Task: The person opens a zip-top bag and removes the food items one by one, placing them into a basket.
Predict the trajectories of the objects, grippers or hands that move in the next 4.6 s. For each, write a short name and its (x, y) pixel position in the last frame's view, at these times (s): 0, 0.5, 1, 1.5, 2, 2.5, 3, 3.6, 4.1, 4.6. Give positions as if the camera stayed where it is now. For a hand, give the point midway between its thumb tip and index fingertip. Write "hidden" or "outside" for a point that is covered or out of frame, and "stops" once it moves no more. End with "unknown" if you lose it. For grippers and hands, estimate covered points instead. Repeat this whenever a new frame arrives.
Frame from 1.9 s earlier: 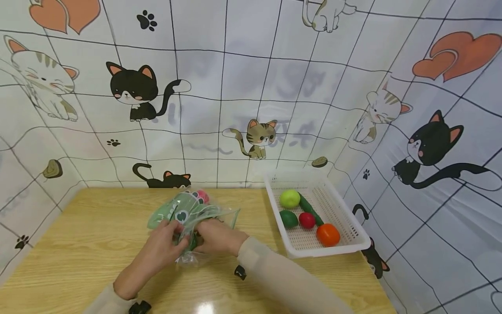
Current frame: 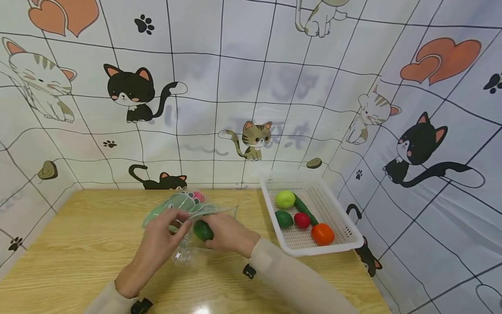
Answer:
dark green avocado: (204, 230) (211, 229) (223, 225) (244, 216) (263, 211) (282, 210) (298, 221) (302, 229) (300, 236) (300, 237)
right hand: (202, 231) (212, 232) (224, 226) (244, 219) (265, 213) (283, 212) (300, 224) (304, 232) (306, 231) (280, 219)

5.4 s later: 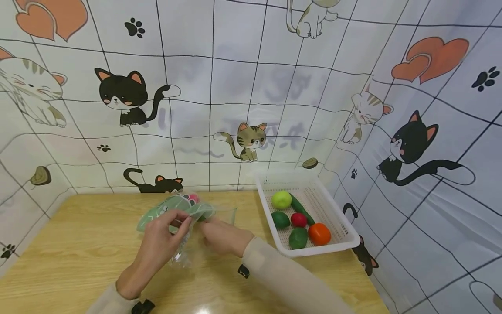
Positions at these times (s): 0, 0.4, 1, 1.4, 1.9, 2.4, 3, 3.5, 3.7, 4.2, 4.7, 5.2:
green chili pepper: hidden (201, 219) (201, 219) (200, 220) (202, 222) (202, 226) (215, 227) (222, 229) (224, 228) (234, 215) (258, 197) (272, 184)
right hand: (205, 234) (209, 226) (213, 230) (213, 229) (215, 230) (217, 230) (226, 223) (237, 223) (240, 219) (255, 204) (279, 187) (293, 176)

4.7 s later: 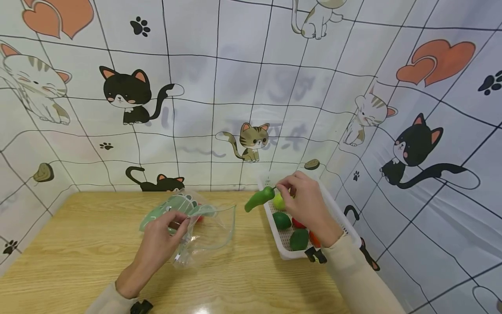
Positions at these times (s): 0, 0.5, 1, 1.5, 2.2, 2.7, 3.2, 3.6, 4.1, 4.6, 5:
green chili pepper: (260, 198) (274, 185) (278, 179) (273, 187) (272, 201) stops
right hand: (281, 188) (295, 177) (296, 170) (287, 178) (281, 209) (274, 203) (253, 207) (219, 228) (212, 233) stops

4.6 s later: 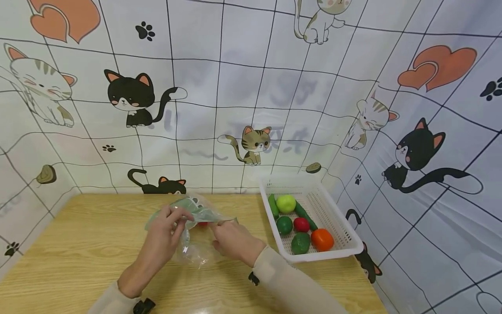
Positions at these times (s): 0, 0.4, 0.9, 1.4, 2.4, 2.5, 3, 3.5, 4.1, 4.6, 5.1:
clear zip-top bag with green print: (192, 224) (194, 227) (195, 229) (194, 229) (195, 236) stops
red apple: (202, 222) (202, 222) (208, 216) (207, 224) (205, 238) (205, 238) (209, 236) (224, 226) (273, 214) (288, 230) (288, 238)
left hand: (190, 220) (200, 231) (200, 228) (198, 224) (200, 227) (200, 228) (198, 226) (193, 226) (188, 227) stops
right hand: (215, 236) (214, 235) (217, 239) (208, 235) (205, 237) (205, 238) (211, 236) (225, 228) (273, 216) (288, 232) (288, 238)

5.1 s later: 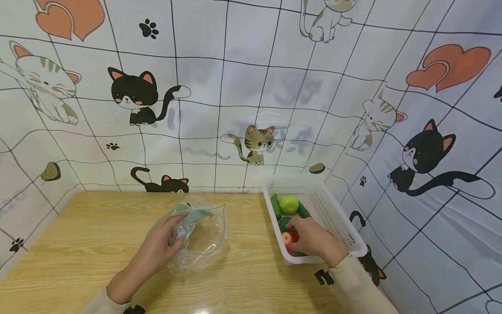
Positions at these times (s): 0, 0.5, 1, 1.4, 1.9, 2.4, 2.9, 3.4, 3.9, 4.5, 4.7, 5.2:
orange persimmon with green calyx: hidden (191, 220) (191, 220) (191, 220) (193, 227) (188, 225) (191, 225) (192, 229) (195, 237) (198, 243) (199, 243) (204, 240)
left hand: (188, 226) (186, 227) (179, 217) (183, 220) (185, 215) (180, 214) (183, 217) (184, 218) (195, 220) (184, 214) (184, 217) (194, 225)
right hand: (291, 239) (289, 229) (259, 223) (212, 231) (208, 231) (194, 225) (189, 225) (192, 226) (197, 240) (199, 242) (203, 243) (207, 239)

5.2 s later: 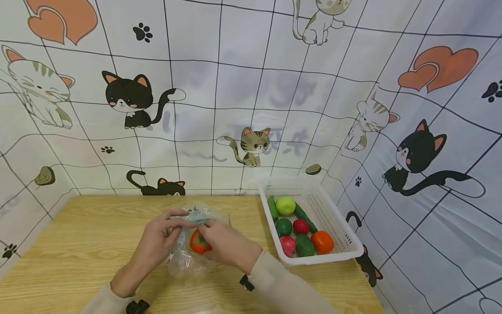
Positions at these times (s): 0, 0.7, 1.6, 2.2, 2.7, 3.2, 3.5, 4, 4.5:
clear zip-top bag with green print: (196, 239) (193, 240) (189, 239) (183, 239) stops
orange persimmon with green calyx: (201, 242) (213, 229) (253, 206) (280, 201) (277, 208) (279, 213) (283, 219) stops
left hand: (191, 228) (196, 225) (184, 230) (177, 232) (175, 234) (176, 235) (176, 235) (178, 234) (179, 230)
right hand: (203, 242) (214, 230) (256, 206) (283, 201) (279, 209) (280, 214) (280, 212) (280, 209) (269, 203)

